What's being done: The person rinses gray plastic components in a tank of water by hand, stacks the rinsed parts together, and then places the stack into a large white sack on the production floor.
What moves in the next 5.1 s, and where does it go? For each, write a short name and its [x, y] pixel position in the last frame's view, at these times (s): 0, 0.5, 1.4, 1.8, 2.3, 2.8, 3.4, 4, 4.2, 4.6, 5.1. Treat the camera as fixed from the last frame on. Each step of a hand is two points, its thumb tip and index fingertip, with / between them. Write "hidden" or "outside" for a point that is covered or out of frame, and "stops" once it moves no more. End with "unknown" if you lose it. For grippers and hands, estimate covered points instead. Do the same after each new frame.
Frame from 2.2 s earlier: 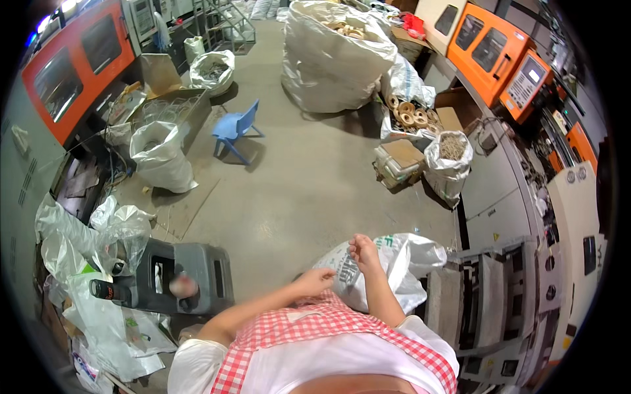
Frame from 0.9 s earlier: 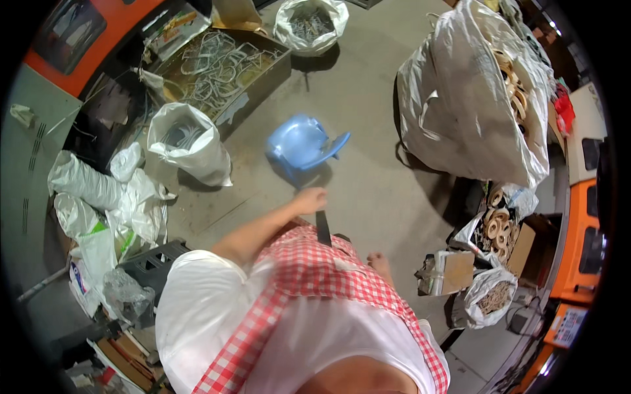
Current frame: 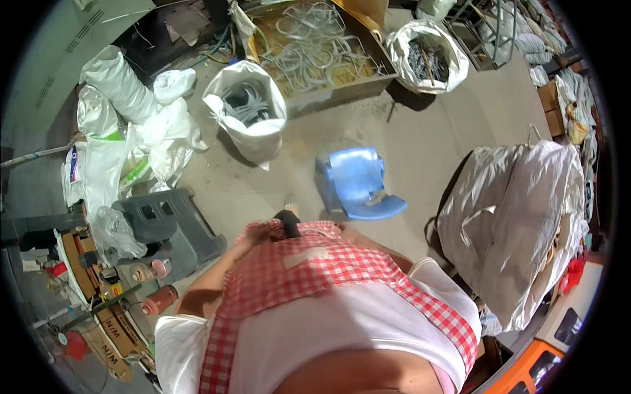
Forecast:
small blue plastic chair: [359, 183] [359, 183] [359, 183] [339, 190] hidden hidden hidden hidden hidden hidden hidden
left hand: [267, 229]/[272, 226] [262, 184]/[268, 184] [320, 93]/[317, 95] [319, 82]/[318, 83] [324, 84]/[322, 83] [278, 68]/[276, 71] [269, 72]/[270, 80] [275, 71]/[275, 75] [272, 74]/[274, 75] [269, 72]/[271, 71] [281, 69]/[278, 70]
right hand: [330, 227]/[337, 225] [336, 149]/[343, 150] [347, 130]/[346, 130] [347, 170]/[349, 172] [329, 149]/[327, 151] [301, 91]/[299, 89] [300, 101]/[299, 97] [298, 99]/[297, 94] [297, 98]/[296, 92] [288, 91]/[288, 88] [284, 88]/[284, 90]

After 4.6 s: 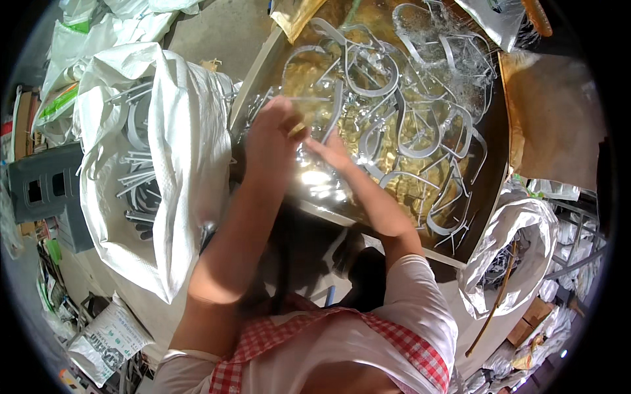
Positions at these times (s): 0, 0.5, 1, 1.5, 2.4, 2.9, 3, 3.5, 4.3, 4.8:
gray U-shaped plastic handle: [335, 103] [322, 96] [296, 103] [292, 126] [299, 108] [297, 135] [297, 133] [354, 128] [354, 118] [357, 127]
gray U-shaped plastic handle: hidden hidden [367, 121] [418, 173] [444, 176] [409, 175] [408, 176] [413, 173] [407, 183] [400, 201]
left hand: [279, 102]/[286, 102] [315, 118]/[310, 108] [309, 95]/[312, 89] [340, 159]/[338, 151] [307, 120]/[309, 121] [322, 156]/[319, 158] [330, 158]/[326, 159] [355, 129]/[363, 114] [310, 66]/[367, 100] [327, 78]/[361, 122]
right hand: [309, 142]/[318, 129] [310, 126]/[309, 129] [385, 127]/[383, 123] [431, 158]/[425, 143] [480, 185]/[479, 178] [446, 166]/[440, 166] [442, 164]/[436, 164] [446, 162]/[442, 163] [429, 171]/[424, 175] [406, 151]/[402, 141]

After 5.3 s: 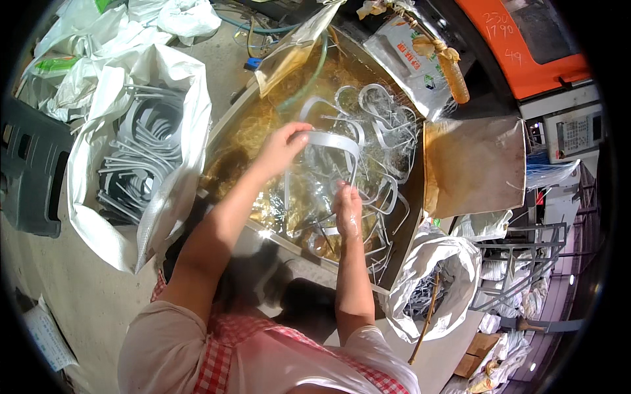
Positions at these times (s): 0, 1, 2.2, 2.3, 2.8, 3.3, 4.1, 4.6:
gray U-shaped plastic handle: [328, 140] [344, 138] [373, 127] [377, 129] [380, 125] [378, 124] [370, 141] [359, 140]
left hand: [306, 136]/[309, 129] [332, 170]/[332, 133] [323, 157]/[323, 157] [318, 157]/[317, 150] [317, 169]/[316, 154] [316, 168]/[315, 149] [308, 170]/[311, 149] [305, 171]/[305, 160]
right hand: [346, 185]/[337, 184] [345, 183]/[342, 187] [374, 189]/[363, 197] [377, 189]/[365, 197] [379, 190]/[364, 191] [370, 187]/[355, 187] stops

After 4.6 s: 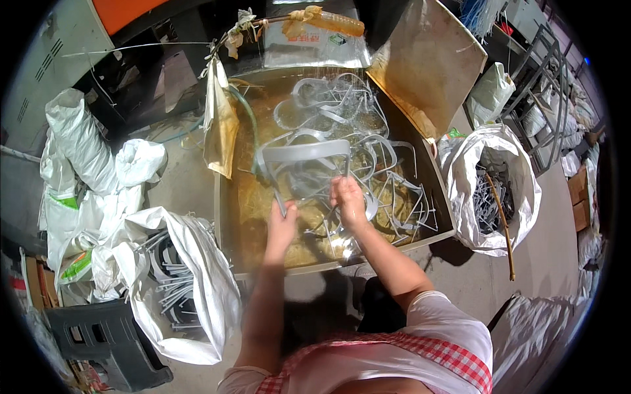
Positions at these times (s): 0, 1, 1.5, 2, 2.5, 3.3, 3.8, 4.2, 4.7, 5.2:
gray U-shaped plastic handle: [307, 151] [423, 50] [408, 81] [464, 100] [503, 125] [497, 158] [490, 102] [460, 181] [473, 187] hidden
stack of gray plastic handles: hidden [305, 181] [308, 231] [334, 237] [295, 223] [295, 231] [288, 232] [287, 226] [274, 222] [292, 232]
left hand: [293, 206]/[288, 198] [298, 201]/[320, 198] [290, 203]/[304, 206] [327, 212]/[338, 217] [285, 205]/[301, 208] [285, 207]/[296, 208] [277, 210]/[286, 210] [290, 217]/[287, 208] [280, 224]/[278, 216] [296, 220]/[289, 213]
right hand: [342, 179]/[334, 182] [426, 106]/[417, 111] [412, 116]/[417, 125] [447, 139]/[437, 138] [492, 154]/[484, 162] [490, 189]/[484, 192] [494, 146]/[488, 148] [454, 211]/[455, 208] [452, 242]/[456, 237] [507, 204]/[515, 197]

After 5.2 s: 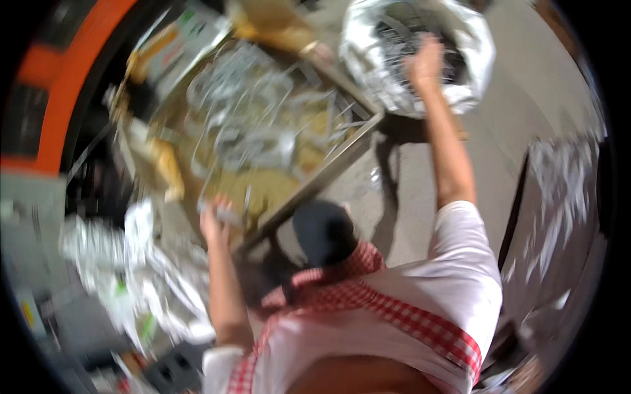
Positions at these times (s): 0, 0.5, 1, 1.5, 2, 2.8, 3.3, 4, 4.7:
stack of gray plastic handles: [219, 210] [214, 207] [213, 208] [209, 199] [187, 212] [187, 221] [192, 217] [205, 204] [189, 208]
bunch of gray plastic handles: hidden hidden hidden hidden [249, 130] [252, 143] [251, 123] [228, 126] [218, 150]
left hand: [212, 201]/[210, 197] [224, 205]/[221, 201] [226, 206]/[223, 203] [208, 200]/[214, 196] [200, 217]/[200, 210] [203, 242]/[201, 234] [207, 232]/[206, 226] [220, 204]/[219, 205] [200, 206]/[199, 196]
right hand: [413, 52]/[419, 39] [314, 166]/[312, 159] [281, 157]/[283, 156] [219, 204]/[218, 189] [260, 128]/[267, 124] [244, 146]/[256, 144] [261, 99]/[251, 102] [234, 163]/[234, 159] [217, 167]/[221, 157]

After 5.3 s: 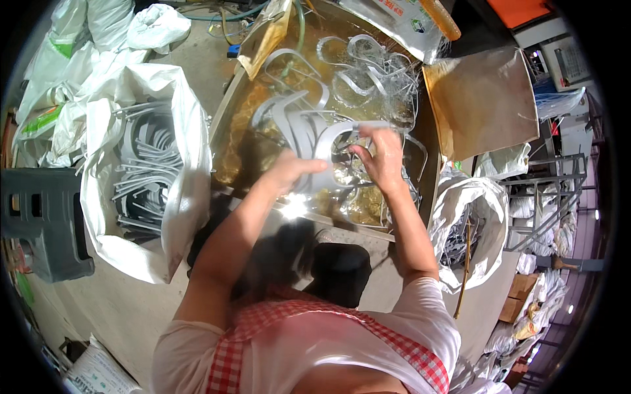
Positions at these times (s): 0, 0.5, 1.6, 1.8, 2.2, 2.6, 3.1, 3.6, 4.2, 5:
stack of gray plastic handles: [308, 143] [315, 158] [320, 121] [333, 94] [322, 96] [307, 89] [287, 78] [352, 126] [162, 107] [133, 189]
white woven sack of gray handles: [146, 172] [146, 172] [146, 172] [146, 172] [146, 172] [146, 172] [146, 172] [146, 172] [146, 172] [115, 183]
left hand: [325, 166]/[328, 144] [313, 156]/[337, 155] [262, 104]/[280, 109] [305, 132]/[283, 102] [298, 131]/[283, 112] [293, 128]/[288, 125] [279, 119]/[263, 109] [281, 127]/[276, 109] [95, 157]/[79, 132] [65, 208]/[67, 207]
right hand: [351, 150]/[352, 128] [337, 133]/[327, 108] [349, 105]/[348, 100] [360, 100]/[370, 97] [350, 129]/[351, 112] [365, 128]/[348, 105] [323, 134]/[329, 122] [331, 165]/[333, 152] [212, 80]/[211, 57] [159, 170]/[158, 161]

